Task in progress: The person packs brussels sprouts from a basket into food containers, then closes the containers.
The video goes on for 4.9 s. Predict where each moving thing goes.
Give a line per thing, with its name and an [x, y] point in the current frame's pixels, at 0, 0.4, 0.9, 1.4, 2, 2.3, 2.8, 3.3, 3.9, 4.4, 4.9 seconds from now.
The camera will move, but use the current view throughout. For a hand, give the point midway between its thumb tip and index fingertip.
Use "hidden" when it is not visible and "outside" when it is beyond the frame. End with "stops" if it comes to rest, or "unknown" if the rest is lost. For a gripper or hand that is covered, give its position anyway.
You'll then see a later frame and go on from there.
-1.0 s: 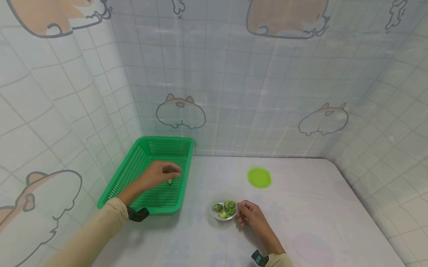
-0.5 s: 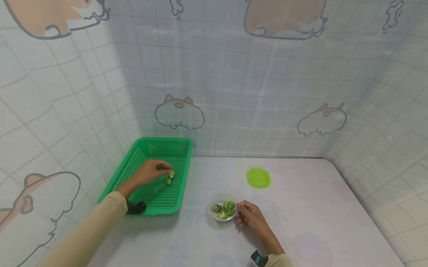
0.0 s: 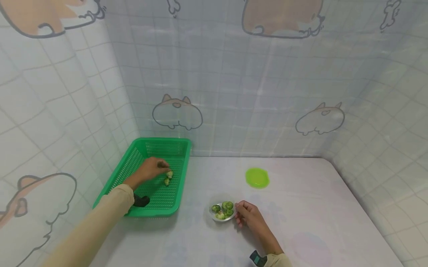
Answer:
light green brussels sprout: [170, 174] [169, 173] [167, 172] [167, 169] [168, 163] [173, 164] [186, 171] [201, 183] [214, 195] [218, 204] [218, 206]
left hand: [162, 170] [162, 170] [162, 173] [161, 170] [163, 165] [168, 166] [180, 172] [195, 185] [210, 197] [215, 206] [216, 210]

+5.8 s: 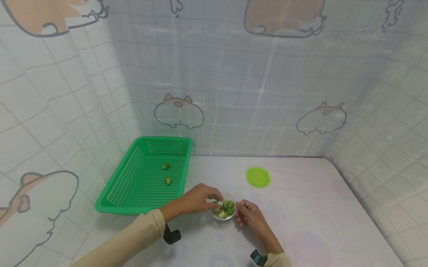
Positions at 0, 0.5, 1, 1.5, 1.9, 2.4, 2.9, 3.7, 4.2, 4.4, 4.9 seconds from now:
small pale brussels sprout: [168, 181] [168, 181] [168, 181] [168, 181] [168, 181] [168, 180] [168, 179] [167, 172] [177, 174] [183, 176] [202, 186]
left hand: [216, 206] [207, 191] [180, 173] [163, 169] [161, 170] [163, 178] [163, 180] [161, 172] [170, 174] [176, 176] [195, 186]

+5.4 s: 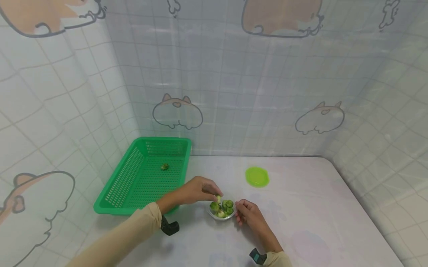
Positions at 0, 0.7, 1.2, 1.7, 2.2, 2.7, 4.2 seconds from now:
small pale brussels sprout: [219, 200] [223, 208] stops
left hand: [213, 200] [221, 211] [218, 201] [202, 184] [180, 164] [164, 155] [160, 166]

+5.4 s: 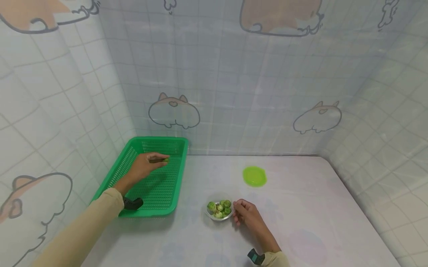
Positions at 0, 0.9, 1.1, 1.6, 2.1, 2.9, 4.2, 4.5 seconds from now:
dark green brussels sprout: [167, 159] [194, 171] [203, 176] [218, 191] [221, 199] [220, 201] [216, 201] [216, 201]
left hand: [160, 162] [188, 172] [197, 177] [213, 193] [217, 201] [218, 202] [228, 182] [235, 171]
right hand: [227, 208] [227, 209] [227, 209] [227, 208] [228, 208] [227, 208] [234, 203] [252, 186]

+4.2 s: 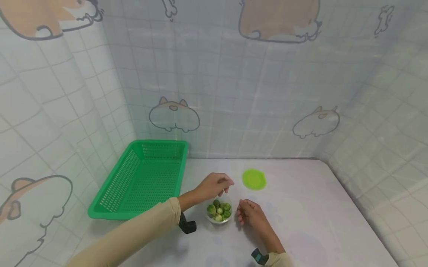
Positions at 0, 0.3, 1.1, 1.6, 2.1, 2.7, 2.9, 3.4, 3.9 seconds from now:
round lime green lid: [254, 179] [254, 179] [254, 179] [254, 180] [251, 179] [239, 182] [235, 184] [223, 197] [217, 207]
left hand: [227, 185] [235, 174] [233, 178] [234, 180] [232, 179] [219, 183] [215, 185] [204, 197] [198, 207]
right hand: [233, 206] [251, 189] [263, 182] [262, 185] [258, 185] [246, 187] [241, 189] [230, 201] [226, 208]

